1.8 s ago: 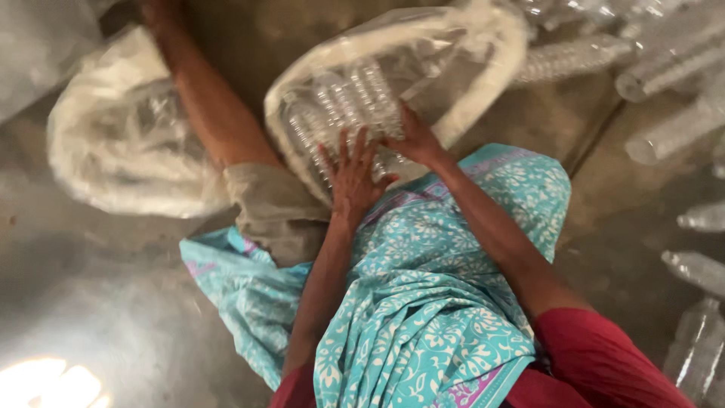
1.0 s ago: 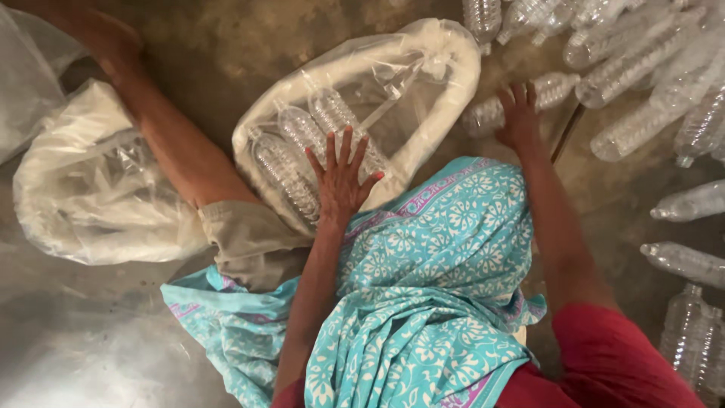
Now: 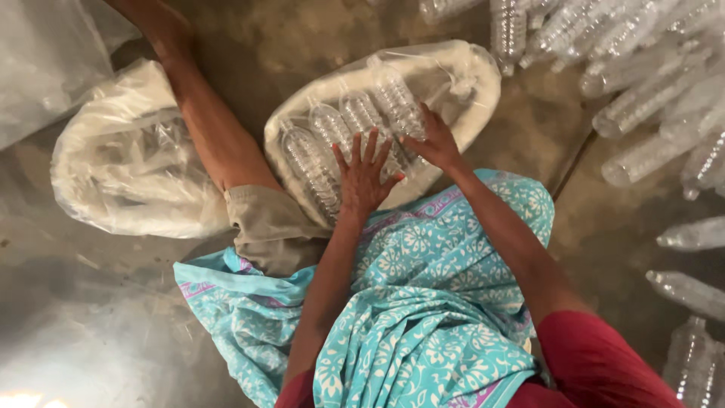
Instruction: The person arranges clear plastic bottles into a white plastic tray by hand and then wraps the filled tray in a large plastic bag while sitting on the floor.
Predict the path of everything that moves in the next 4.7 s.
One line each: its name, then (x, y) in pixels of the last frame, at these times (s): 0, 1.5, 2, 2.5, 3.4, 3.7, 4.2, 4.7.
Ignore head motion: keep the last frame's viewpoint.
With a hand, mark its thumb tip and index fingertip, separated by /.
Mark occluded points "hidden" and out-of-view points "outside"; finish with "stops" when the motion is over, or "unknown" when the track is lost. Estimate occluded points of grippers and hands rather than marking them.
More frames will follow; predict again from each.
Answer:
clear plastic bottle: (401, 108) (401, 113) (395, 114) (385, 103) stops
clear plastic bottle: (509, 31) (458, 79) (429, 90) (413, 82) (421, 74) (423, 94) (419, 92) (416, 75)
clear plastic bottle: (451, 6) (451, 6) (451, 6) (451, 6) outside (456, 62) (446, 64) (454, 52)
left hand: (404, 175)/(388, 138) (419, 135)/(409, 103) (418, 131)/(407, 101) (440, 122)/(432, 84) (447, 121)/(438, 82) (442, 124)/(434, 85) (437, 122)/(428, 83) (462, 90)/(461, 49)
right hand: (405, 138)/(424, 99) (473, 103)/(458, 67) (431, 123)/(449, 80) (433, 121)/(435, 87) (489, 45)/(511, 14) (453, 101)/(477, 62) (446, 102)/(469, 65) (468, 97)/(480, 67)

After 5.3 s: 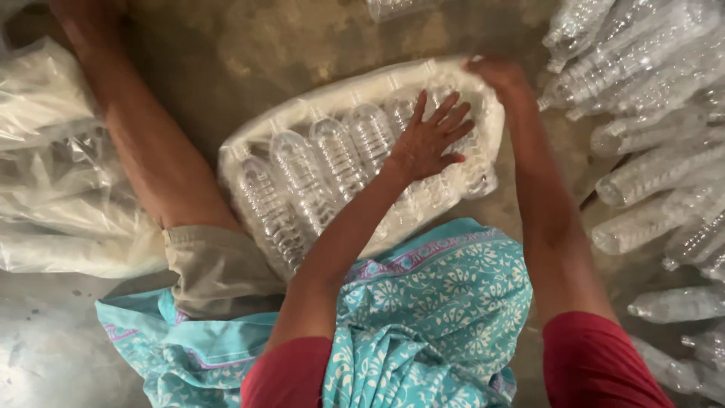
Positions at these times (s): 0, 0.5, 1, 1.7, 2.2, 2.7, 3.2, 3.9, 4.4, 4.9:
white rolled-rim plastic bag tray: (360, 162) (373, 150) (376, 156) (373, 155) (373, 155) (373, 155) (373, 155) (379, 154) (385, 145) (385, 143)
clear plastic bottle: (402, 6) hidden hidden hidden (454, 32) (473, 89) (487, 103) (504, 105) stops
left hand: (465, 160)/(475, 120) (468, 163)/(476, 120) (471, 162)/(479, 118) (456, 148)/(462, 110) (463, 154)/(461, 118) (463, 159)/(472, 121) (495, 139)/(514, 90) (504, 147)/(523, 94) (503, 153)/(518, 98) (502, 151)/(515, 99)
right hand: (469, 63)/(472, 67) (504, 56)/(496, 54) (499, 135)/(509, 117) outside (477, 100)/(485, 52) (480, 137)/(504, 93) (511, 123)/(525, 100) (521, 66)/(516, 71) (514, 35)/(504, 30) (485, 36)/(491, 28)

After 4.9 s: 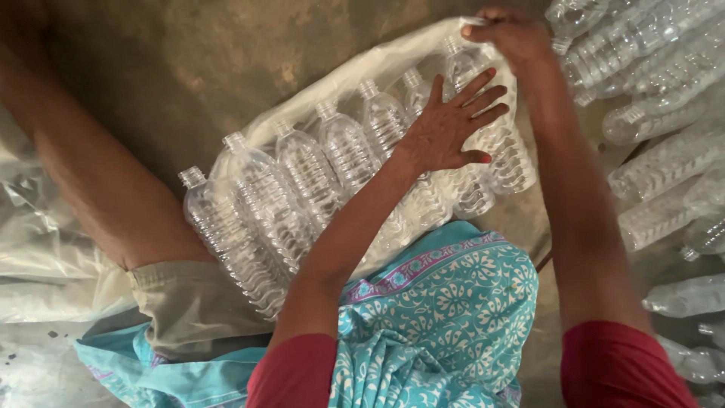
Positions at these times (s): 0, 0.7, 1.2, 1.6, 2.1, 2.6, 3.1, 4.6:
white rolled-rim plastic bag tray: (365, 156) (369, 151) (368, 152) (368, 156) (372, 163) (364, 169) (369, 171) (370, 160)
clear plastic bottle: (489, 116) (505, 123) (509, 143) (504, 143) (499, 138) (489, 126) (488, 124) (504, 146)
left hand: (491, 164)/(504, 107) (492, 159)/(507, 106) (490, 154)/(503, 103) (489, 153)/(500, 104) (486, 144)/(495, 95) (481, 141)/(504, 106) (482, 139)/(506, 114) (495, 135)/(516, 107)
right hand: (469, 34)/(475, 25) (487, 53)/(487, 27) (524, 119)/(508, 111) (546, 132)/(514, 126) (555, 130)/(522, 125) (546, 133)/(532, 131) (533, 162)/(534, 149) (492, 216)/(488, 193)

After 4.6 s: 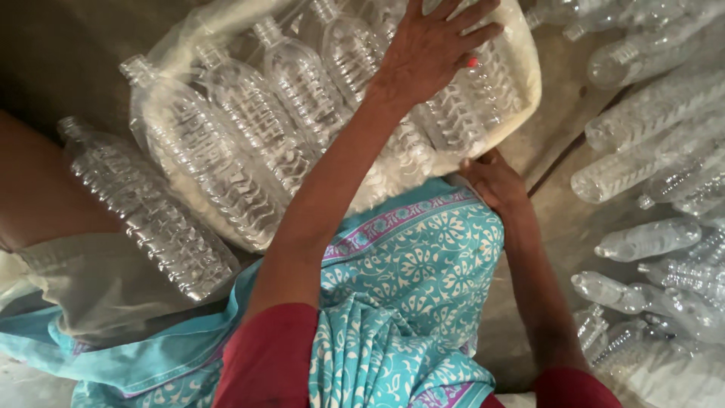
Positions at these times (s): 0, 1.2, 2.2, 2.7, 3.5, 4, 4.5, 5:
white rolled-rim plastic bag tray: (334, 96) (290, 123) (290, 123) (290, 123) (252, 129) (260, 106) stops
clear plastic bottle: (151, 213) (151, 213) (151, 213) (151, 213) (3, 228) (7, 185) (54, 145) (36, 140)
clear plastic bottle: (485, 57) (346, 90) stops
left hand: (473, 63)/(496, 27) (370, 134)/(366, 87) (248, 206)/(195, 167) (247, 201)/(191, 159) (98, 156)/(13, 128) (101, 167)/outside (105, 133)/(34, 90) (48, 126)/(40, 92)
right hand: (465, 161)/(462, 137) (403, 190)/(417, 173) (269, 136)/(271, 93) (263, 133)/(268, 90) (206, 144)/(196, 94) (163, 164)/(131, 137) (158, 162)/(127, 138) (86, 173)/outside

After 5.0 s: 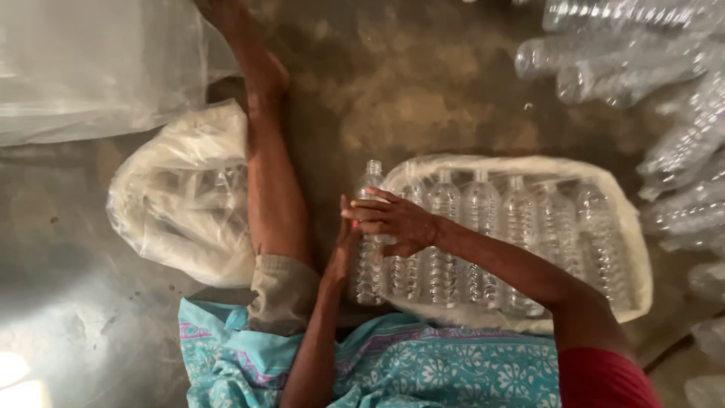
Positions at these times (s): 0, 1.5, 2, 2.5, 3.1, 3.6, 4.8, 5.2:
white rolled-rim plastic bag tray: (510, 241) (525, 205) (522, 210) (521, 212) (501, 218) (488, 224) (486, 232) (482, 233)
left hand: (352, 223)/(343, 200) (386, 146)/(387, 150) (393, 142)/(386, 139) (387, 164)/(379, 147) (358, 196)/(361, 196) (355, 271)/(354, 254) (372, 286)/(355, 267) (372, 285)/(342, 255)
right hand: (375, 259)/(355, 229) (389, 246)/(371, 228) (388, 242)/(374, 228) (386, 240)/(374, 229) (381, 232)/(372, 222) (380, 232)/(372, 225) (388, 258)/(381, 240) (385, 259)/(380, 242)

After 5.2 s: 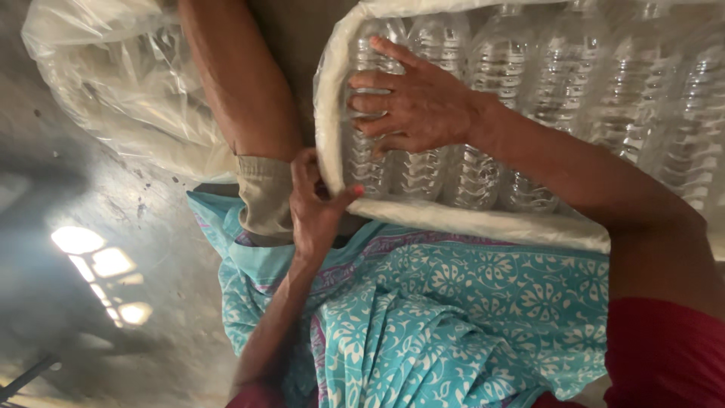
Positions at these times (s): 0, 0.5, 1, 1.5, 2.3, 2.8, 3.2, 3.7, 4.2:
white rolled-rim plastic bag tray: (527, 113) (538, 109) (655, 80) (655, 80) (655, 80) (704, 127) (661, 128) (645, 92) (645, 92)
clear plastic bottle: (375, 108) (375, 98) (427, 43) stops
clear plastic bottle: hidden hidden hidden outside outside outside outside (631, 280) (555, 231)
left hand: (361, 188)/(320, 150) (352, 208)/(339, 197) (384, 198)/(367, 167) (517, 93)/(522, 15) (505, 85)/(507, 12) (499, 136)/(499, 73) (500, 169)/(509, 134) (613, 276)/(674, 307) (509, 264)/(544, 196)
right hand: (378, 154)/(371, 129) (379, 147)/(373, 127) (374, 151)/(356, 116) outside (721, 39)/outside outside outside (621, 325)/(662, 280) outside

